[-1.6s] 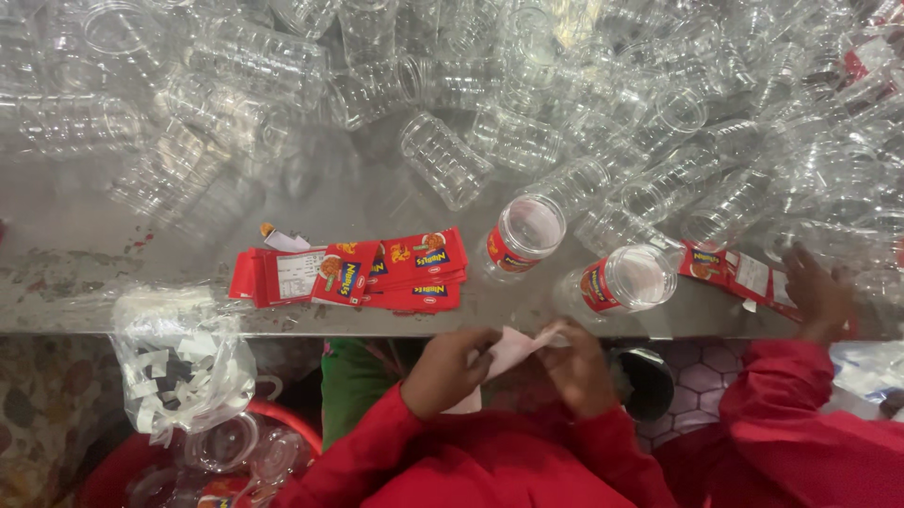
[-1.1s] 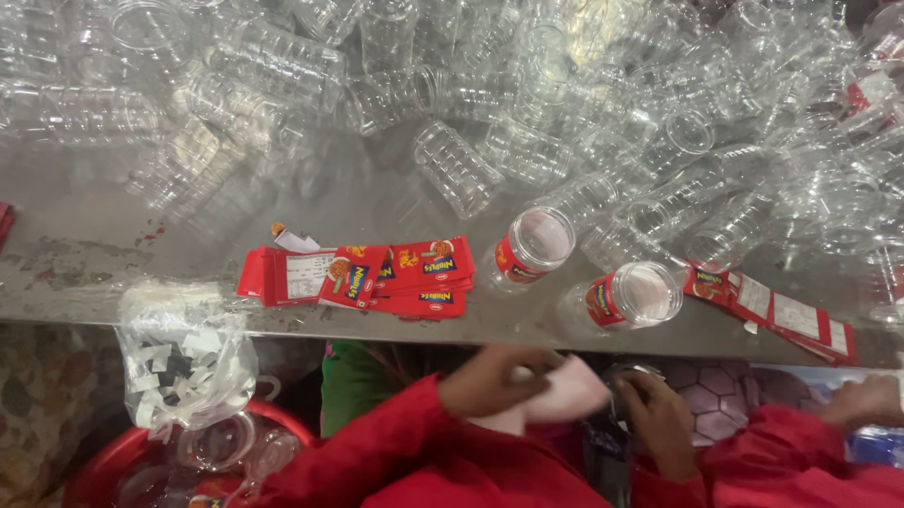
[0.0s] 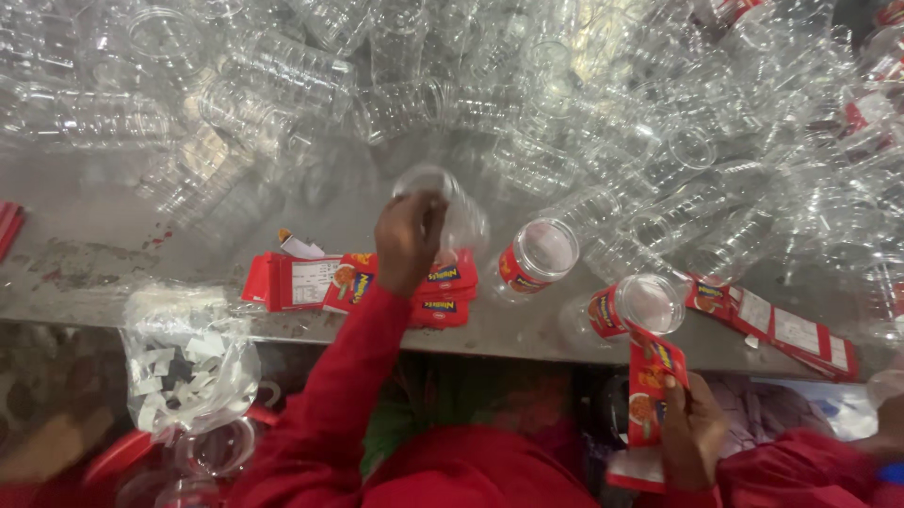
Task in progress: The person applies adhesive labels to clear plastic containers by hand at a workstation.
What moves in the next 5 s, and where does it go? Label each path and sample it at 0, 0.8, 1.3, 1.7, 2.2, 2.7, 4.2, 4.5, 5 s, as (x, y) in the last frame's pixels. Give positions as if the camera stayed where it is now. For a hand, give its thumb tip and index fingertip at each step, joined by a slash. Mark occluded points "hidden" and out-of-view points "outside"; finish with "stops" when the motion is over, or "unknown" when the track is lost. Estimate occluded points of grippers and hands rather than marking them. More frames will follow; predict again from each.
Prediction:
clear plastic jar: (446, 212) (476, 404) (478, 394) (466, 300) (483, 350) (477, 334) (510, 278) stops
red printed label: (650, 402) (492, 401) (481, 364) (470, 341) (480, 350) (486, 345) (503, 287) stops
red printed label: hidden hidden hidden hidden hidden (553, 367) (522, 408) (509, 410) (503, 409)
left hand: (444, 208)/(438, 208) (457, 379)/(444, 379) (461, 332)/(454, 340) (427, 326)/(425, 318) (466, 365)/(465, 341) (489, 343)/(471, 324) (519, 399)/(516, 384) (511, 396)/(521, 380) (504, 390)/(514, 375)
right hand: (669, 380)/(663, 368) (525, 382)/(527, 378) (496, 411)/(496, 345) (511, 384)/(504, 362) (512, 355)/(515, 344) (612, 340)/(607, 342) (547, 379)/(545, 358) (532, 378)/(527, 371) (526, 377)/(520, 367)

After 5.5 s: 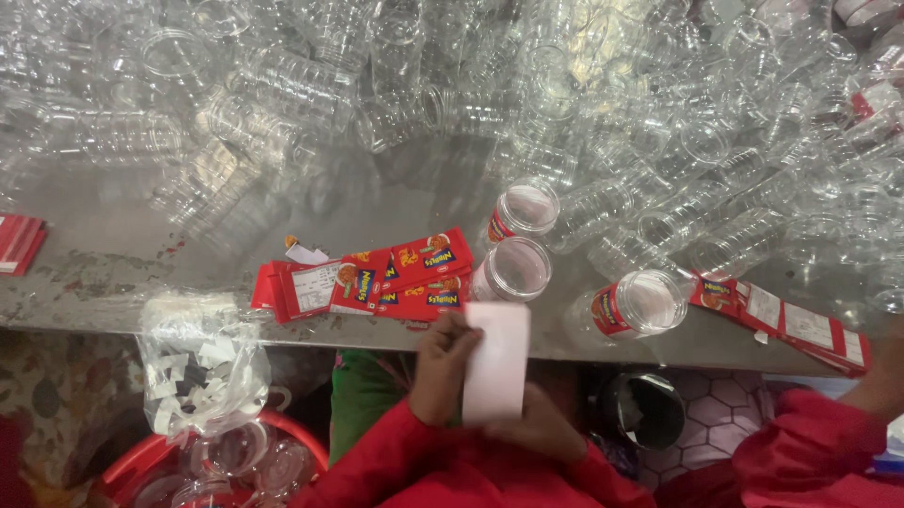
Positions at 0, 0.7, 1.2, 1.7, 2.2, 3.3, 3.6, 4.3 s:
red printed label: (494, 363) (511, 395) (522, 402) (538, 386) (691, 474) (711, 404) (678, 399) (534, 391)
clear plastic jar: (596, 210) (596, 210) (596, 210) (596, 210) (596, 210) (569, 301) (538, 356) (515, 392)
left hand: (474, 332)/(475, 328) (515, 385)/(518, 367) (519, 382)/(528, 365) (525, 374)/(532, 356) (670, 463)/(691, 447) (603, 363)/(598, 321) (568, 339)/(560, 294) (494, 367)/(489, 366)
right hand: (512, 407)/(501, 398) (538, 365)/(538, 353) (540, 377)/(539, 361) (663, 386)/(659, 379) (630, 430)/(617, 425) (715, 393)/(712, 389) (688, 391)/(681, 388) (560, 380)/(570, 379)

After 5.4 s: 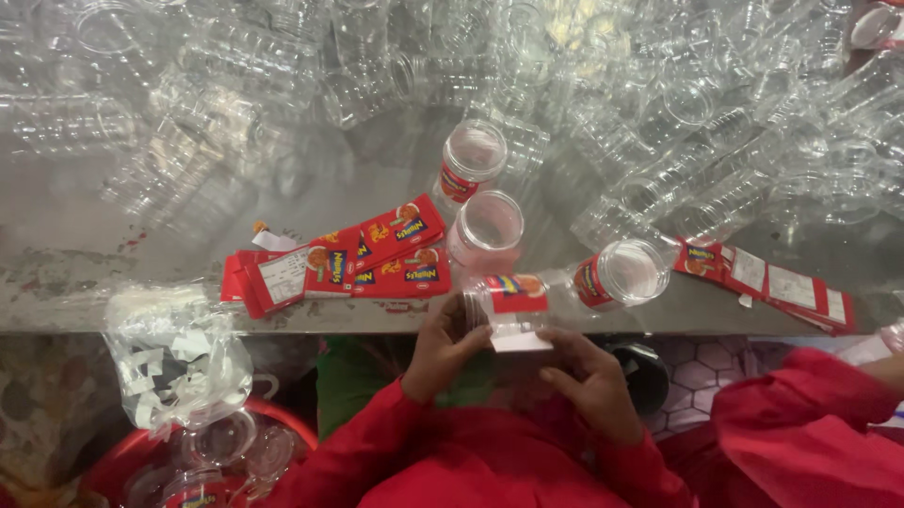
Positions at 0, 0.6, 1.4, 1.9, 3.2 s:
red printed label: (516, 308) (522, 322) (541, 261) stops
clear plastic jar: (518, 303) (527, 313) (549, 252) stops
red printed label: hidden hidden (638, 337) (540, 351) (485, 360)
left hand: (488, 328)/(486, 298) (509, 334)/(497, 318) (568, 362)/(560, 360) (516, 354)/(520, 344) (480, 356)/(480, 344)
right hand: (546, 370)/(543, 341) (573, 330)/(599, 293) (635, 347)/(642, 332) (562, 370)/(553, 326) (596, 331)/(587, 330)

